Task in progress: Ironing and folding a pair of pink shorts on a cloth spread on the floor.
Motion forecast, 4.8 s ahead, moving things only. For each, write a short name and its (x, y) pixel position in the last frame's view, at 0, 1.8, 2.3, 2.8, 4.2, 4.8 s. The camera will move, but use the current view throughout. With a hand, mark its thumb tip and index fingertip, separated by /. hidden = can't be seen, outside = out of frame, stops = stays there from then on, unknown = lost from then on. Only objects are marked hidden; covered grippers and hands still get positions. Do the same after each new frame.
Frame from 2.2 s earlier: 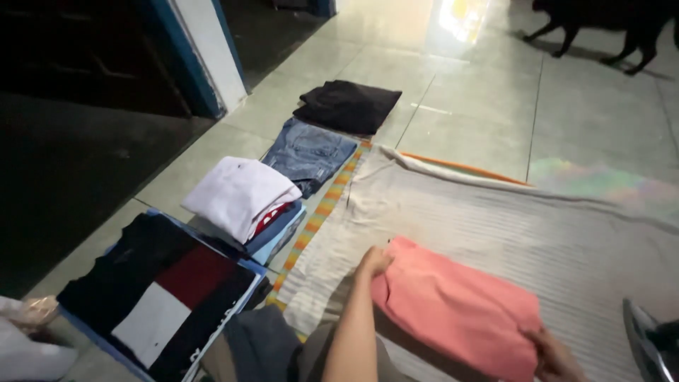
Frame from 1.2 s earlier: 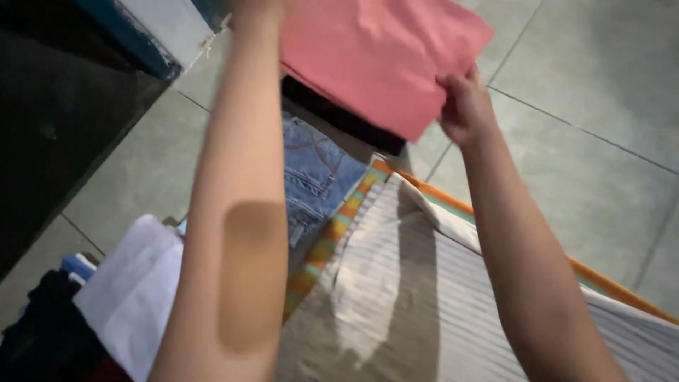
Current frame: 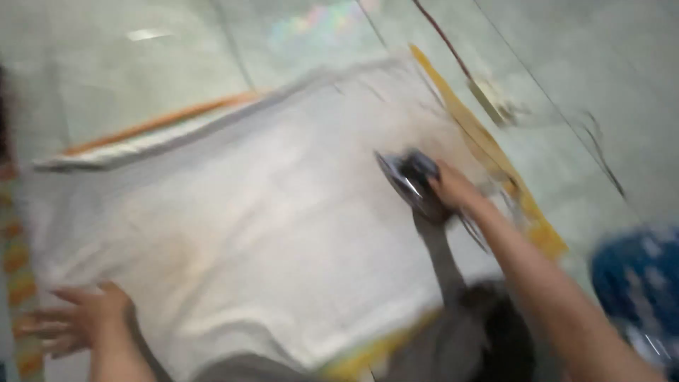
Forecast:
pink shorts with white lace trim: hidden (415, 199) (457, 181) (519, 157) (264, 204) (311, 189)
black and silver electric iron: (414, 184) (473, 158) stops
left hand: (111, 273)/(63, 281) (234, 213)/(236, 201) unknown
right hand: (426, 170)/(434, 150) (533, 162)/(522, 145) unknown

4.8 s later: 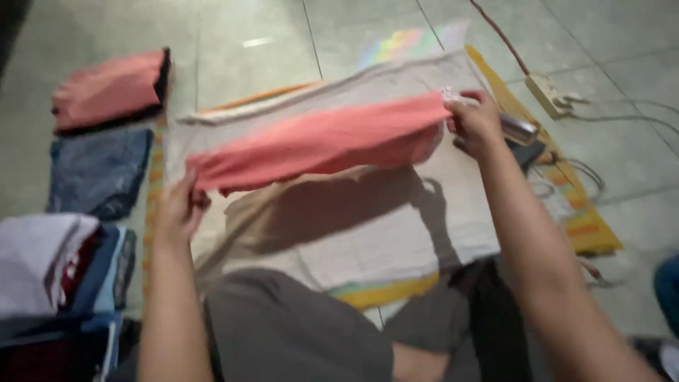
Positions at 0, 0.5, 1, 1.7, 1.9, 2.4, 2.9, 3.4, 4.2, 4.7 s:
pink shorts with white lace trim: (324, 143) (364, 202) (298, 134) (370, 204) (374, 211) (379, 214) (375, 222) (373, 238) stops
left hand: (178, 168)/(183, 175) (154, 120)/(156, 120) (184, 144)/(188, 155) (276, 278)/(267, 284) (276, 212)/(269, 212) (265, 174)/(265, 172) (280, 193)/(269, 189) (346, 264)/(326, 243) (325, 270)/(310, 267) (315, 265)/(302, 265)
right hand: (455, 97)/(465, 87) (573, 93)/(569, 88) unknown

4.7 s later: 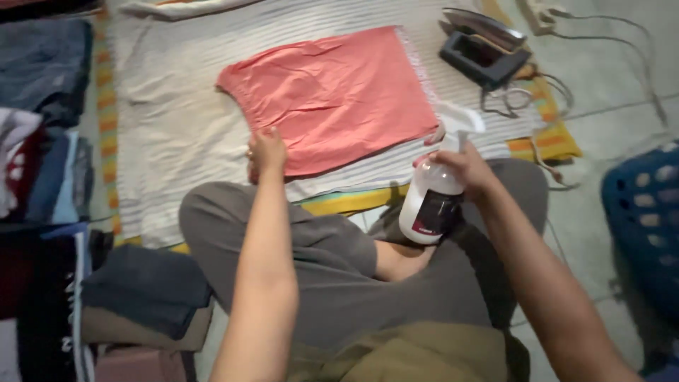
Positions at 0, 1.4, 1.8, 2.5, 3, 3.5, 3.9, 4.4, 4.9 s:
pink shorts with white lace trim: (329, 101) (329, 101) (327, 113) (318, 111) (315, 115) (319, 111) (319, 98) (325, 107) (327, 97)
black and silver electric iron: (484, 48) (484, 48) (484, 48) (473, 46) (400, 109) (398, 111) (374, 130) (350, 131) (353, 131)
spray bottle with black label: (435, 196) (601, 216) (577, 203) stops
left hand: (273, 127)/(259, 131) (248, 129)/(235, 139) (248, 136)/(248, 149) (253, 139)/(243, 148) (241, 137)/(234, 144) (256, 164)/(247, 172) (247, 139)/(243, 141) (302, 181)/(302, 182) (267, 141)/(248, 140)
right hand: (440, 154)/(434, 139) (631, 200)/outside (551, 227)/(577, 225) (449, 63)/(457, 50) (408, 95)/(404, 88) (407, 100)/(407, 96) (380, 123)/(380, 114) (351, 123)/(352, 116) (349, 139)/(363, 122)

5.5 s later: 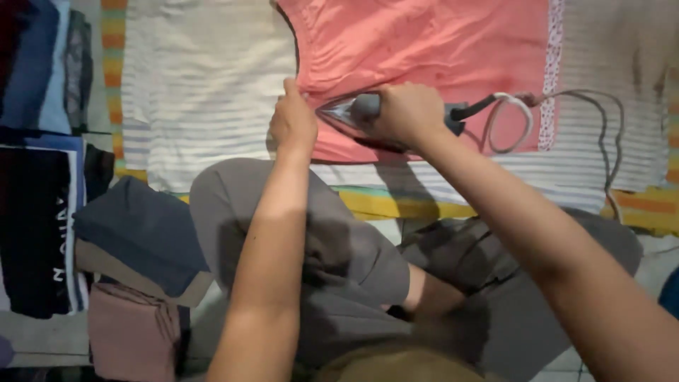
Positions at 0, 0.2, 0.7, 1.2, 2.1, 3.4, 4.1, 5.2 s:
pink shorts with white lace trim: (424, 66) (425, 71) (428, 75) (406, 74) (405, 73) (402, 97) (401, 86) (405, 60)
black and silver electric iron: (380, 119) (391, 129) (501, 130) (449, 106) (458, 94) (522, 52) outside (442, 35)
left hand: (302, 95)/(293, 88) (303, 93)/(296, 96) (321, 86)/(298, 93) (292, 67)/(281, 63) (307, 64)/(293, 73) (292, 11)/(301, 9) outside (276, 23)/(270, 25)
right hand: (376, 114)/(389, 104) (369, 135)/(383, 119) (498, 133)/(520, 122) (450, 106)/(463, 90) (459, 92)/(468, 77) (543, 37)/(551, 21) outside (447, 36)/(458, 19)

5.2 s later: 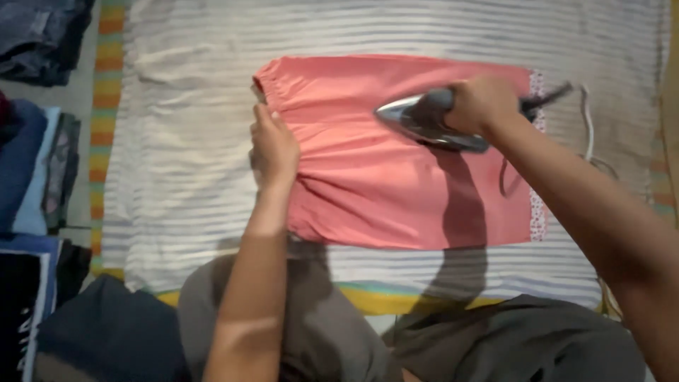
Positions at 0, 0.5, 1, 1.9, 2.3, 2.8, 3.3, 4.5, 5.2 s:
pink shorts with white lace trim: (403, 154) (411, 148) (417, 155) (422, 158) (484, 175) (484, 175) (494, 174) (408, 166) (431, 200)
black and silver electric iron: (437, 119) (382, 109) (378, 94) (536, 234) (548, 120) (601, 184) (609, 189) (500, 176) (519, 183)
left hand: (275, 113)/(270, 113) (289, 123)/(286, 133) (304, 130)/(298, 142) (292, 214)/(292, 212) (360, 210)/(347, 201) (536, 231)/(535, 204) (477, 202)/(472, 197) (285, 211)/(277, 209) (335, 210)/(323, 205)
right hand: (442, 120)/(451, 103) (392, 104)/(403, 96) (384, 79)/(390, 77) (550, 241)/(546, 219) (567, 101)/(578, 99) (624, 159)/(644, 167) (635, 167)/(654, 176) (489, 174)/(508, 154) (423, 241)/(425, 237)

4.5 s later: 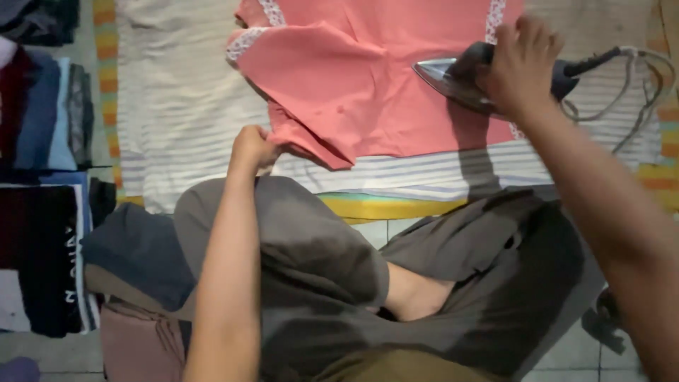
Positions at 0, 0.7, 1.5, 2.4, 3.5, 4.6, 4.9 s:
pink shorts with white lace trim: (382, 80) (387, 96) (382, 101) (373, 103) (353, 112) stops
black and silver electric iron: (483, 80) (503, 84) stops
left hand: (280, 148)/(274, 147) (329, 144)/(318, 141) (322, 162)/(324, 164) (356, 162)/(354, 168) (348, 158)/(345, 161) (348, 163)/(356, 161) (350, 162)/(353, 161)
right hand: (472, 80)/(489, 54) (409, 159)/(410, 155) (413, 170)/(410, 163) (379, 174)/(376, 164) (405, 182)/(408, 175) (393, 169)/(394, 161) (398, 176)/(399, 173)

